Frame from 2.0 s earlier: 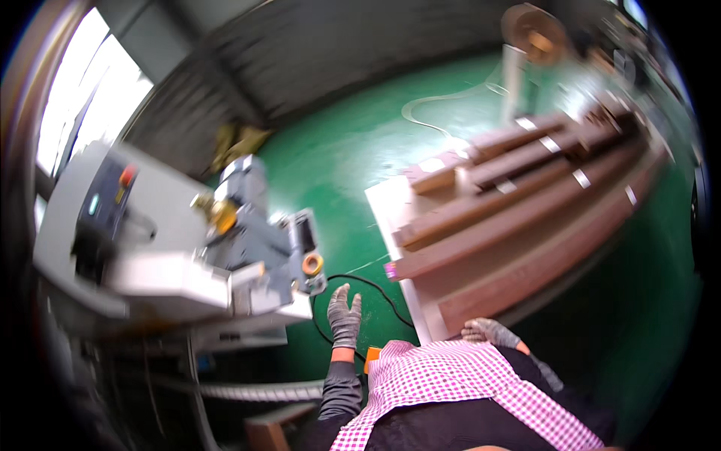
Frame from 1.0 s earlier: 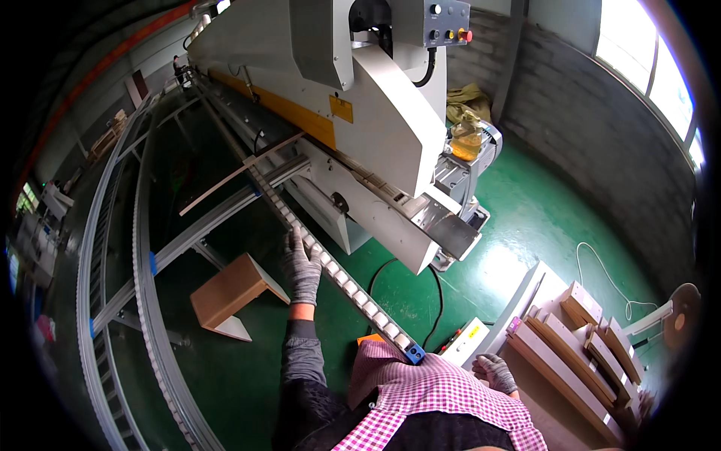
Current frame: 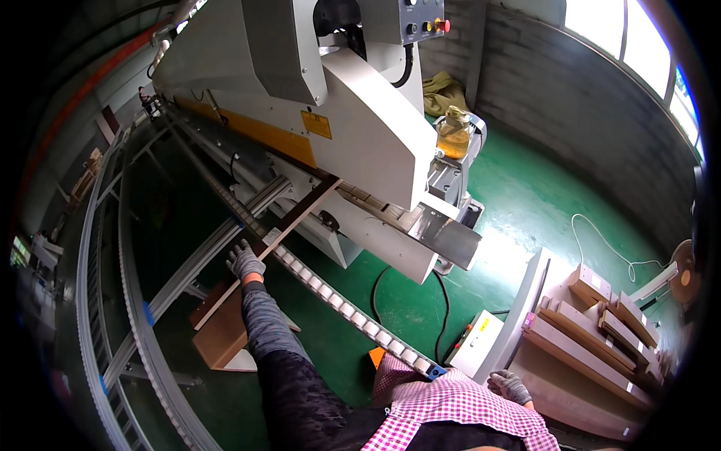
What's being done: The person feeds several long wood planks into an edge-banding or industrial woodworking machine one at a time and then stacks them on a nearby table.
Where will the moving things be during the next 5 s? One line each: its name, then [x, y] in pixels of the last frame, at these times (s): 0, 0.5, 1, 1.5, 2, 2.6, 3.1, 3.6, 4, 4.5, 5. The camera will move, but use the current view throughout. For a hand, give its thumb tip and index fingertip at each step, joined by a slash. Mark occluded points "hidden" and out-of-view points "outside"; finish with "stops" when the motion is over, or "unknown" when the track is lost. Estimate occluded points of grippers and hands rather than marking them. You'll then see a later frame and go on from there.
short brown wood plank with white label: [269, 240] [340, 325] [532, 345] [579, 327] [593, 329] stops
left hand: [260, 268]/[242, 240] [320, 350]/[302, 334] [475, 363]/[490, 329] [536, 318]/[543, 294] [552, 314]/[561, 290] [447, 313]/[447, 294] [400, 329]/[391, 317] [397, 326]/[390, 318] [394, 325]/[389, 318] stops
right hand: [493, 373]/[490, 375] [475, 359]/[469, 356] [542, 339]/[530, 336] [589, 328]/[581, 328] [554, 382]/[547, 379] [532, 367]/[524, 364] [477, 381]/[474, 378] [488, 374]/[489, 369] [538, 371]/[543, 365] [536, 381]/[548, 376] [534, 382]/[546, 377]

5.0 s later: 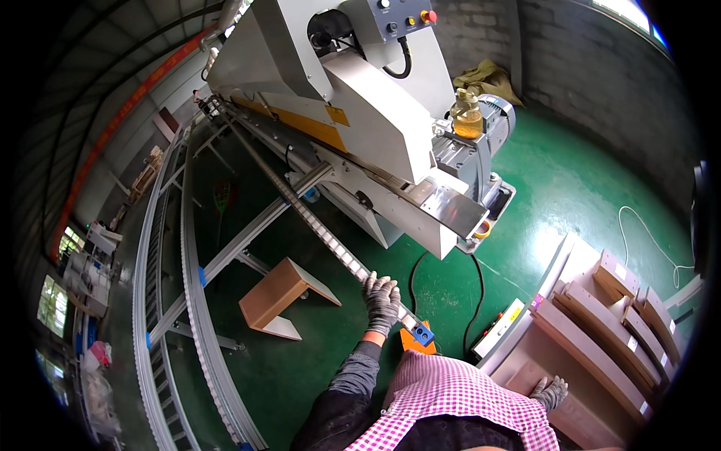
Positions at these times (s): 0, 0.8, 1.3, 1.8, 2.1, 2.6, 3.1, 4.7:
bundle of long brown planks with pink end tag: [603, 352] [603, 352] [603, 352] [603, 352] [603, 352] [603, 352] [603, 352] [587, 392]
left hand: [397, 289]/[394, 284] [395, 290]/[392, 285] [384, 287]/[383, 281] [409, 280]/[404, 270] [412, 278]/[406, 268] [408, 279]/[402, 268] [400, 281]/[395, 268] [536, 340]/[550, 325]

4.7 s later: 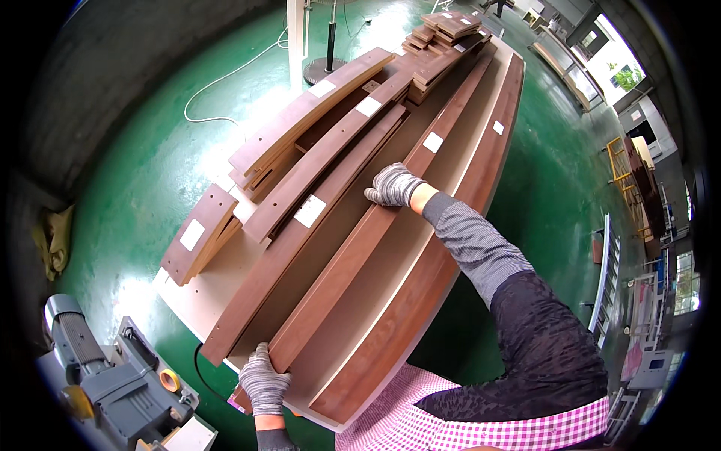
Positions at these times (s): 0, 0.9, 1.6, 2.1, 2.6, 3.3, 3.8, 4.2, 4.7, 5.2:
bundle of long brown planks with pink end tag: [370, 231] [376, 238] [346, 234] stops
left hand: [285, 369]/[265, 348] [290, 375]/[272, 352] [294, 359]/[260, 337] [301, 438]/[272, 443] outside outside outside stops
right hand: [368, 193]/[389, 193] [378, 196]/[399, 198] [378, 169]/[386, 167] [357, 170]/[365, 170] [344, 222]/[349, 218] [340, 242]/[345, 232] [335, 241]/[340, 227] [273, 367]/[245, 338] [283, 349]/[254, 331] [280, 350]/[254, 332]

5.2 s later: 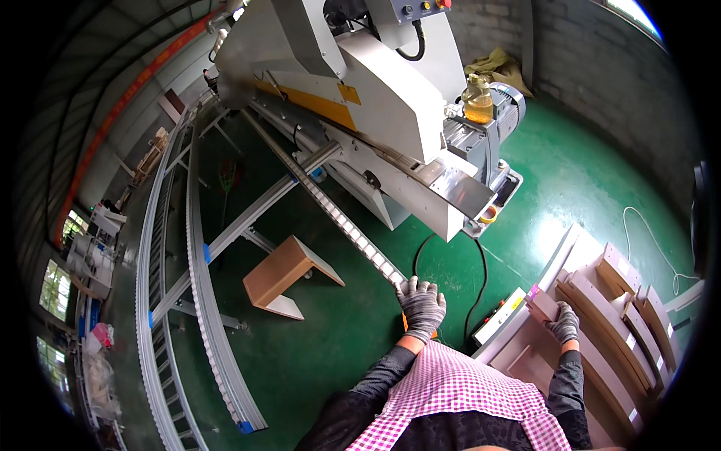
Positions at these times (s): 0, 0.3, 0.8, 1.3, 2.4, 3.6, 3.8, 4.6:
left hand: [441, 293]/[433, 288] [441, 293]/[433, 289] [442, 293]/[433, 290] [442, 294]/[433, 289] [443, 295]/[433, 288] [430, 295]/[424, 288] [428, 292]/[421, 286] [421, 290]/[415, 283]
right hand: [545, 325]/[558, 306] [547, 327]/[558, 306] [548, 327]/[559, 306] [548, 327]/[559, 306] [548, 327]/[559, 306] [546, 321]/[551, 308] [544, 323]/[550, 308] [565, 308]/[567, 313]

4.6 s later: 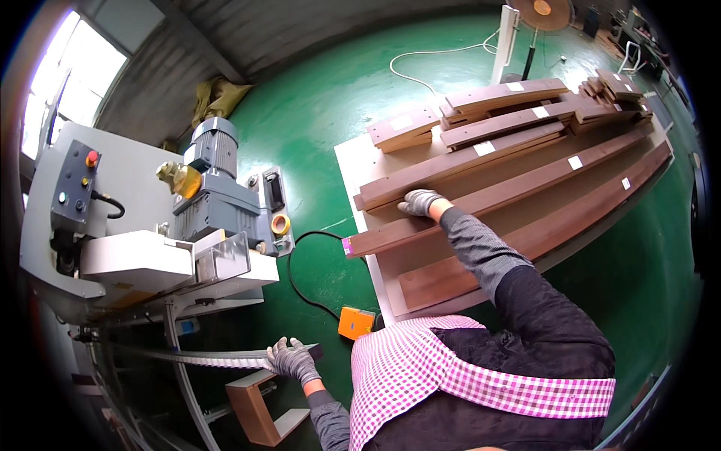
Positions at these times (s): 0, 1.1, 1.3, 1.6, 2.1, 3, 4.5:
left hand: [293, 340]/[285, 340] [304, 327]/[296, 329] [309, 327]/[301, 328] [310, 330]/[302, 330] [309, 333]/[302, 334] [305, 334]/[298, 331] [317, 331]/[304, 325]
right hand: [399, 208]/[408, 205] [388, 249]/[385, 242] [373, 293]/[368, 285] [382, 311]/[380, 301] [382, 340]/[385, 331] [385, 341]/[390, 333] [392, 326]/[393, 316]

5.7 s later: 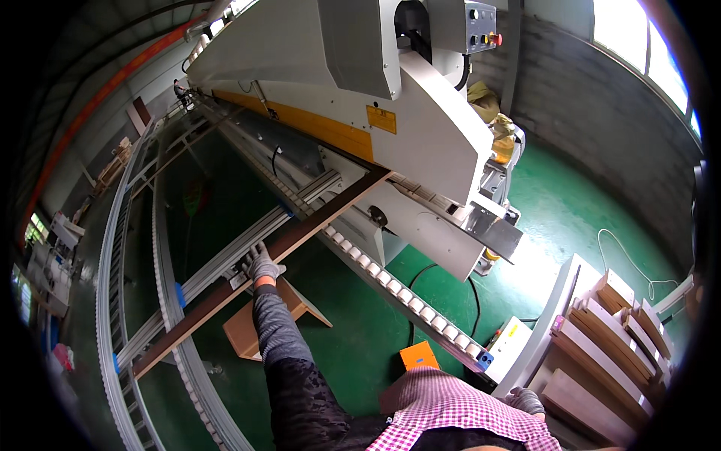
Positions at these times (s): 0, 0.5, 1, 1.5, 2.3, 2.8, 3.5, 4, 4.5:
long brown wood plank with white label: [257, 267] [351, 310] [529, 335] [621, 356] [606, 342] [610, 343] [597, 360] [604, 363] [611, 362]
left hand: [284, 270]/[259, 243] [269, 372]/[252, 340] [309, 388]/[307, 378] [499, 301]/[526, 278] [520, 287]/[533, 261] [539, 286]/[551, 266] [533, 290]/[525, 274] [541, 301]/[536, 305] [511, 285]/[512, 272]
right hand: [504, 401]/[509, 393] [507, 348]/[509, 340] [539, 332]/[528, 319] [611, 346]/[601, 338] [595, 393]/[590, 386] [564, 423]/[559, 419] [538, 443]/[533, 438] outside [538, 439]/[531, 437]

